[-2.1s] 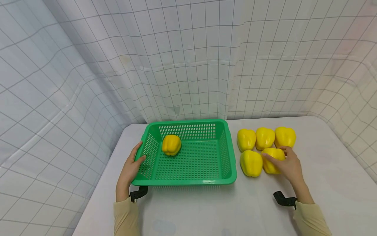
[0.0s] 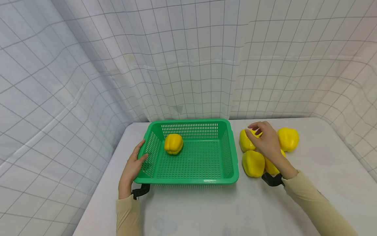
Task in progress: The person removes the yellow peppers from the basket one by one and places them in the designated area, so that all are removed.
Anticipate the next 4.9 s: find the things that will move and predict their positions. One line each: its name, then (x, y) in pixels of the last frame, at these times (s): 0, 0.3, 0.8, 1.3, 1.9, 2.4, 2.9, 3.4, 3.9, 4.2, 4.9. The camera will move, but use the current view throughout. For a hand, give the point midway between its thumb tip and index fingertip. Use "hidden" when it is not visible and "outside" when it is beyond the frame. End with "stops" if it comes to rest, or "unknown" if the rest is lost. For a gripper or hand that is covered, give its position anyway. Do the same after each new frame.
yellow bell pepper: (174, 144) (174, 144) (174, 144) (174, 144) (174, 144) (173, 143) (173, 145) (175, 149) (181, 152) (183, 153) (185, 144)
right hand: (241, 130) (223, 126) (192, 129) (176, 137) (168, 138) (168, 140) (169, 143) (170, 146) (174, 150) (176, 150) (178, 142)

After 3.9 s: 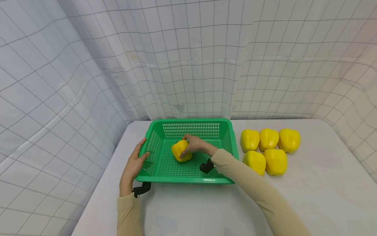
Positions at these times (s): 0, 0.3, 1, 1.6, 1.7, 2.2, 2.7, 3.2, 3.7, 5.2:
yellow bell pepper: (182, 151) (185, 152) (186, 143) (195, 136) (197, 136) (213, 133) (244, 131) (278, 135) (294, 146) (294, 159)
right hand: (175, 149) (177, 149) (179, 141) (186, 133) (188, 132) (205, 128) (237, 126) (271, 129) (289, 140) (293, 154)

